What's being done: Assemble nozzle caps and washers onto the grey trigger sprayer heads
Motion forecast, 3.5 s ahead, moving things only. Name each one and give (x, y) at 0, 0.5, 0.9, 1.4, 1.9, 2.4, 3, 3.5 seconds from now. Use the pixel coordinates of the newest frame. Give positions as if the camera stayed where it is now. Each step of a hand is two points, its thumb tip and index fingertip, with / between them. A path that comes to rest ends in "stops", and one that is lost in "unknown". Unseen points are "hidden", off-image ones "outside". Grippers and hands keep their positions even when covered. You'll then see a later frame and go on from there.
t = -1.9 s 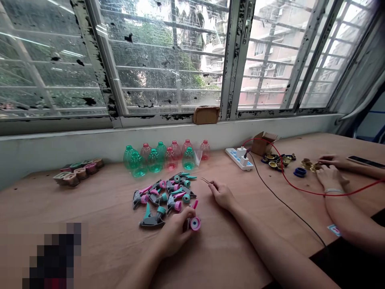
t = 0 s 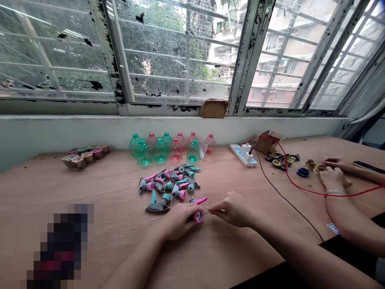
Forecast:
grey sprayer head with pink collar and trigger: (197, 214) (196, 209) (194, 206) (193, 204) (195, 205) (194, 207) (195, 207) (194, 213)
metal tweezers: (208, 212) (208, 210) (206, 209) (206, 207) (207, 206) (206, 208) (251, 181) (207, 179)
small white washer: (199, 216) (197, 210) (195, 207) (194, 205) (196, 206) (198, 207) (245, 182) (244, 190)
left hand: (198, 222)/(206, 217) (197, 216)/(202, 211) (198, 212)/(202, 210) (198, 210)/(201, 205) (200, 212)/(203, 207) (199, 213)/(202, 207) (197, 217)/(202, 210) (194, 216)/(201, 208)
right hand: (212, 211)/(207, 214) (211, 212)/(205, 211) (210, 213)/(202, 211) (210, 210)/(203, 212) (208, 210)/(202, 212) (209, 210)/(204, 208) (255, 181)/(255, 182) (212, 181)/(208, 185)

